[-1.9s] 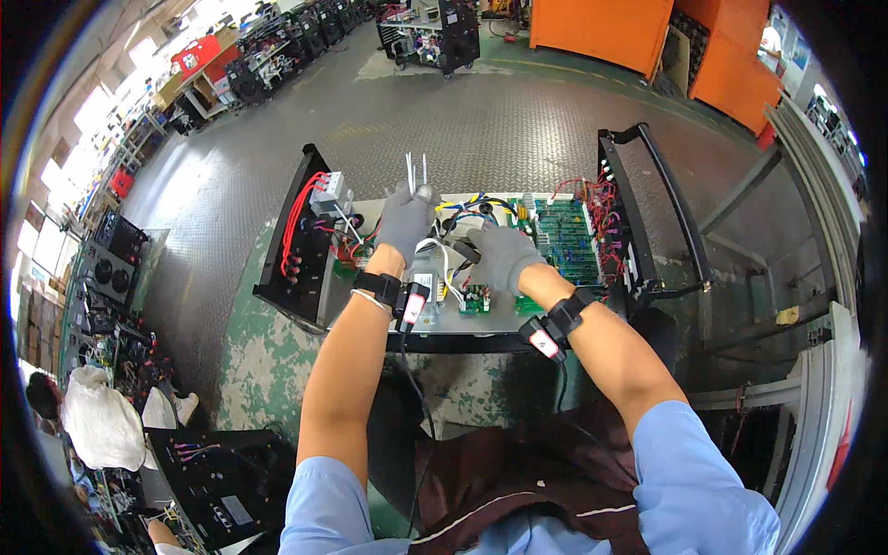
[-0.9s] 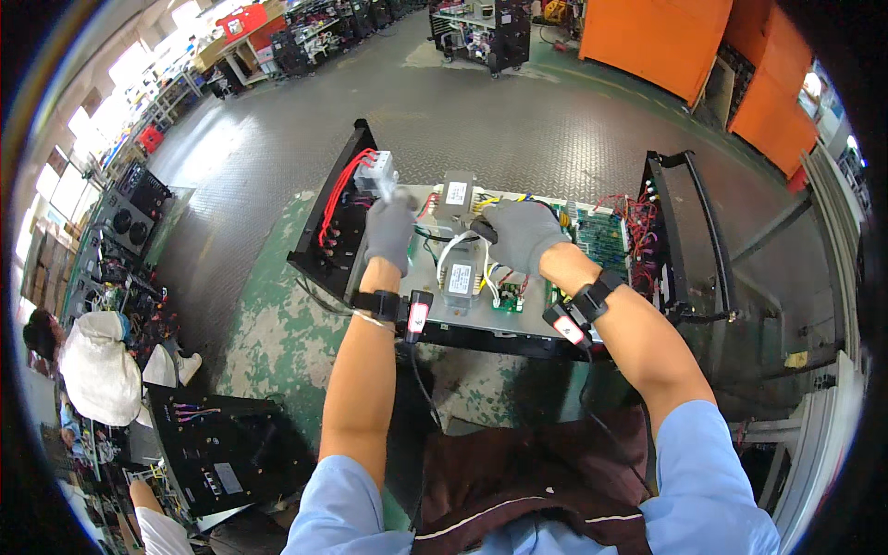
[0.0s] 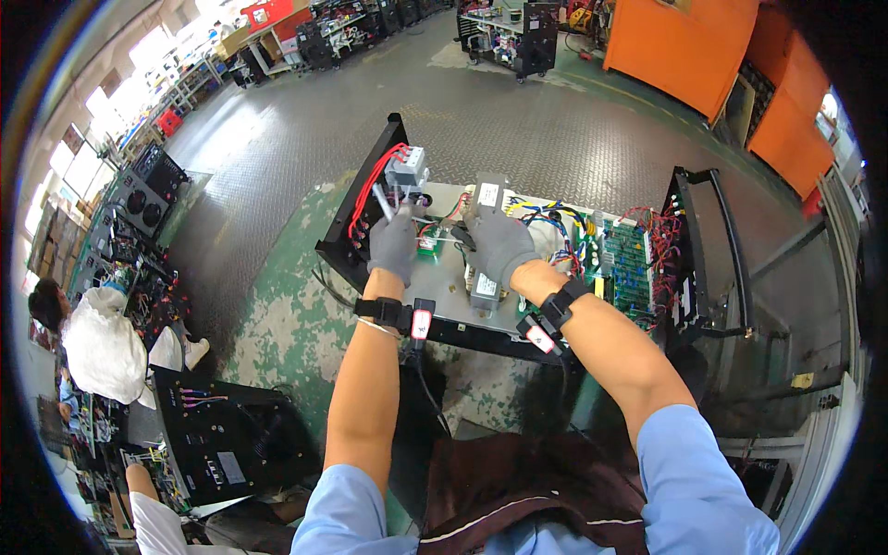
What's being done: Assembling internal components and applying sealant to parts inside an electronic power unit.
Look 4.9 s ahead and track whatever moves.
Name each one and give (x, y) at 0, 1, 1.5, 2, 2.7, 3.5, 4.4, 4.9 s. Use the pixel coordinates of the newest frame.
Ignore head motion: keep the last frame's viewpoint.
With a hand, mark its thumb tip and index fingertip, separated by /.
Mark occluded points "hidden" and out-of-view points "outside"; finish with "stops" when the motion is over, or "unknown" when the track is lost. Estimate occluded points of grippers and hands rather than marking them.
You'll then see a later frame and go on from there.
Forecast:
black-handled cutting pliers: (462, 237) (626, 411) (612, 420) hidden hidden hidden hidden hidden
bunch of white cable tie offcuts: (390, 204) (534, 366) (577, 398) (628, 390) (701, 548) hidden hidden hidden
open power unit chassis with circuit boards: (516, 264) (516, 264) (516, 264) (516, 264) (516, 264) (516, 264) (535, 250) (545, 258)
left hand: (405, 205)/(420, 209) (547, 340)/(540, 358) (591, 397)/(582, 409) (638, 385)/(613, 400) outside (719, 532)/(716, 539) (368, 198)/(358, 166) (369, 204)/(361, 188)
right hand: (476, 247)/(477, 226) (618, 432)/(615, 418) (600, 448)/(603, 423) unknown

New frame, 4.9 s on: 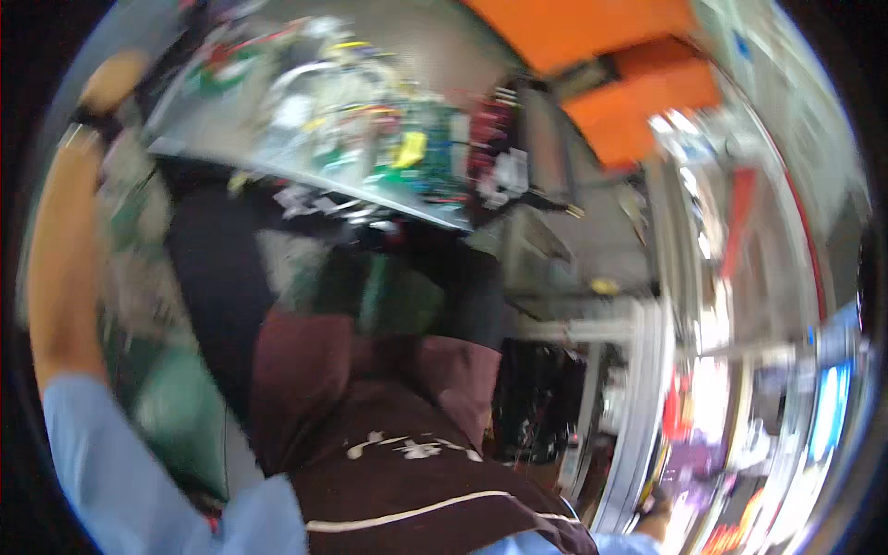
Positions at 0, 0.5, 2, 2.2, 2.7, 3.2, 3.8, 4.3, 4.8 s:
red sealant squeeze bottle: (673, 413) (687, 380) (563, 336) (500, 344) (400, 313) (362, 289) (375, 317) (393, 325) (403, 330)
open power unit chassis with circuit boards: (340, 132) (305, 132) (327, 138) (331, 137) (328, 137) (326, 134) (340, 160) (329, 148) (329, 148)
left hand: (189, 9)/outside (159, 31)/(170, 5) (149, 41)/(143, 29) (155, 29)/(147, 19) (160, 22)/(155, 15) (161, 21)/(151, 11) unknown
right hand: (678, 453)/(685, 447) (676, 398)/(682, 395) (581, 323)/(548, 316) (532, 323)/(495, 318) (444, 290)/(407, 298) (402, 271)/(375, 277) (414, 291)/(376, 298) (425, 311)/(393, 314) (439, 320)/(415, 323)

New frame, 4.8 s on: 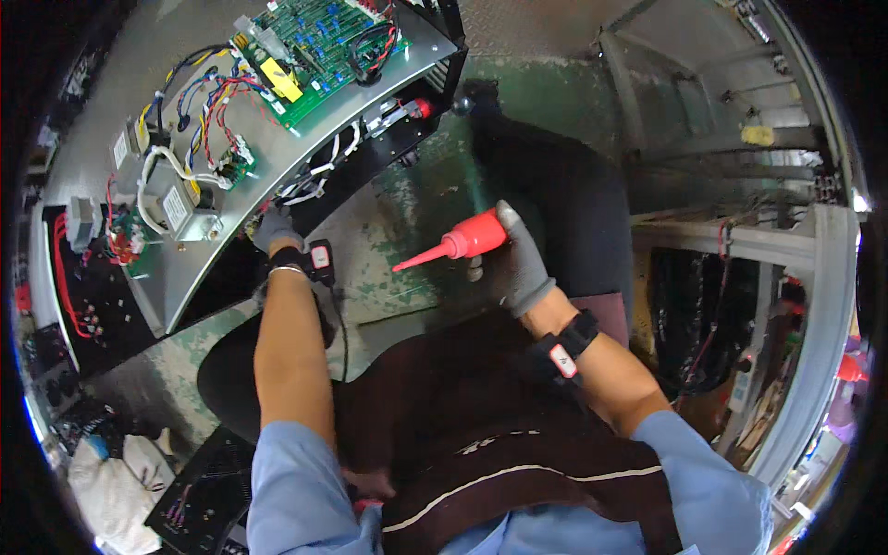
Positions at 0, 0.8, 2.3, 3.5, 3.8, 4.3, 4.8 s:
red sealant squeeze bottle: (470, 237) (470, 235) (455, 223) (265, 143) (169, 165) (152, 176) (140, 193)
open power unit chassis with circuit boards: (229, 160) (229, 160) (229, 160) (201, 164) (218, 152) stops
left hand: (264, 204)/(264, 205) (296, 181)/(310, 175) (265, 188)/(278, 190) (103, 345)/(76, 343) (99, 341)/(73, 338) (94, 358)/(70, 354) (92, 358)/(69, 357)
right hand: (503, 203)/(479, 221) (506, 204)/(483, 220) (497, 189)/(465, 209) (257, 163)/(282, 93) (155, 185)/(171, 126) (151, 200)/(147, 153) (143, 220)/(134, 173)

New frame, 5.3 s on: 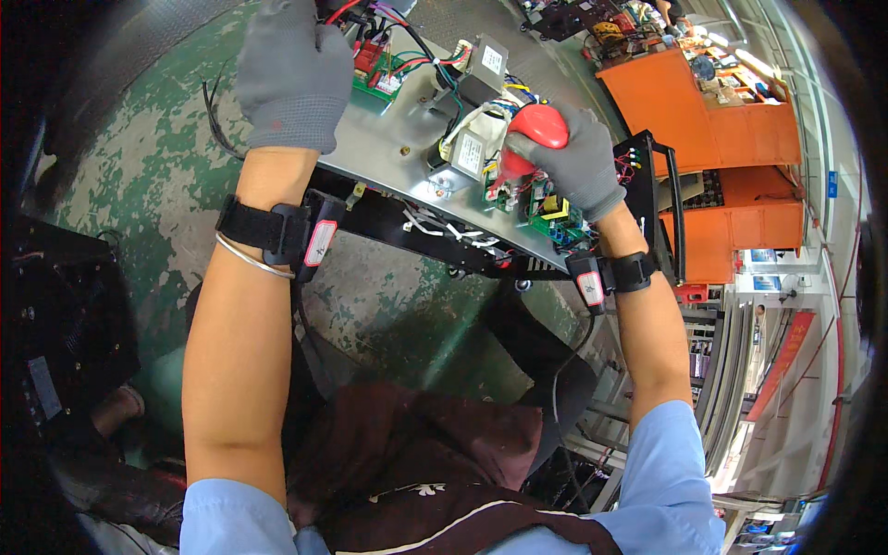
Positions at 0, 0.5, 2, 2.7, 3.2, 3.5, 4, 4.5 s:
red sealant squeeze bottle: (530, 139) (539, 129) (630, 175) (566, 257) (561, 253) (560, 246) (568, 244) (572, 245)
left hand: (313, 28)/outside (312, 26)/outside (309, 29)/outside (300, 7)/outside (484, 207)/(524, 189) (482, 209)/(514, 198) (489, 208)/(510, 203) (488, 210)/(505, 207)
right hand: (505, 142)/(534, 121) (521, 128)/(550, 111) (653, 173)/(642, 164) (578, 260)/(573, 258) (568, 254)/(566, 256) (567, 249)/(564, 248) (574, 244)/(571, 245) (577, 245)/(575, 247)

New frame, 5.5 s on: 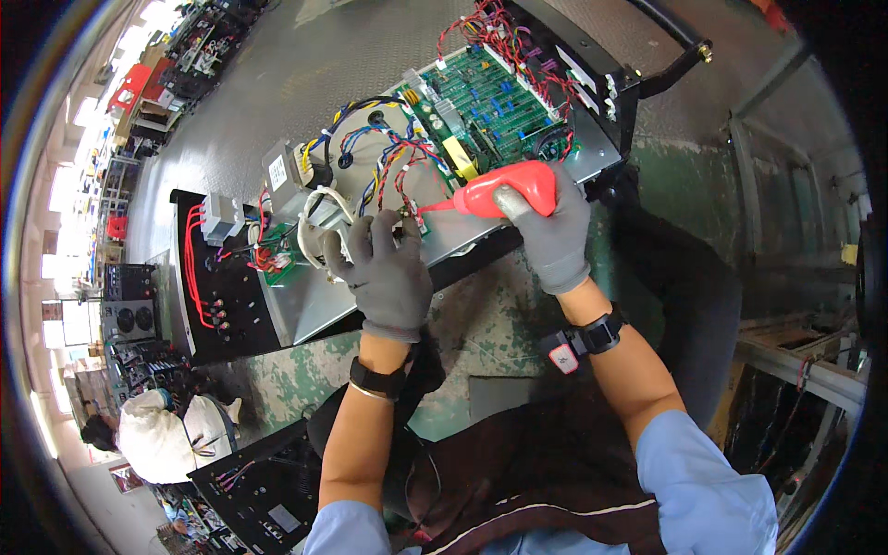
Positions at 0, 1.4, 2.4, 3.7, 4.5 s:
red sealant squeeze bottle: (501, 191) (493, 184) (497, 161) (372, 144) (372, 146)
left hand: (405, 250)/(411, 228) (398, 249)/(404, 207) (303, 278)/(282, 236) (257, 265)/(247, 245) (240, 287)/(240, 276)
right hand: (498, 188)/(515, 176) (491, 186)/(509, 173) (506, 146)/(515, 133) (362, 162)/(362, 118) (372, 166)/(362, 126)

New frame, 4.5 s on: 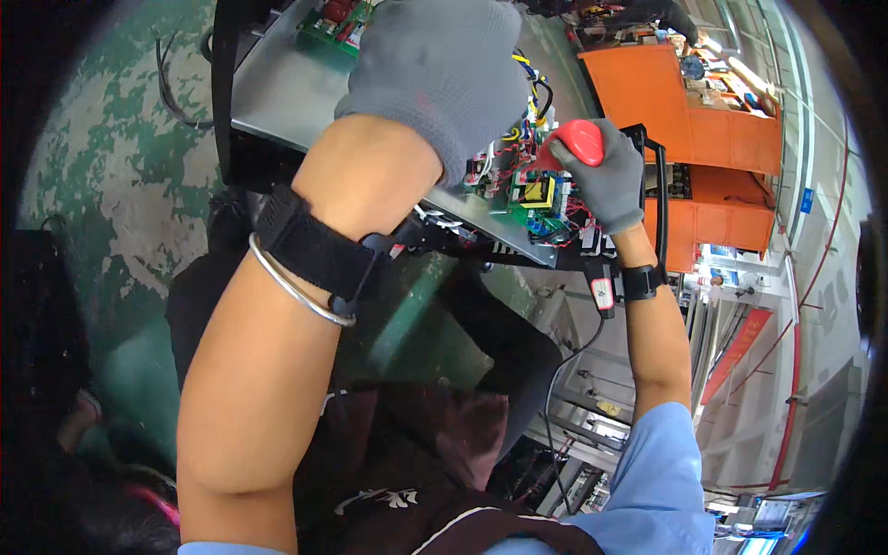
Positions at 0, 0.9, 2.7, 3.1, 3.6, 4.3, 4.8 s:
red sealant squeeze bottle: (570, 146) (546, 198) (524, 214) (645, 171) (600, 96) (566, 92) (558, 98)
left hand: (504, 52)/(495, 40) (490, 57)/(481, 50) (482, 88)/(505, 65) (500, 121)/(513, 97) (536, 169)/(533, 132) (540, 199)/(529, 182) (542, 214)/(535, 187)
right hand: (554, 148)/(581, 133) (547, 206)/(558, 178) (521, 240)/(521, 215) (661, 174)/(666, 169) (597, 88)/(605, 89) (565, 77)/(567, 81) (551, 103)/(560, 80)

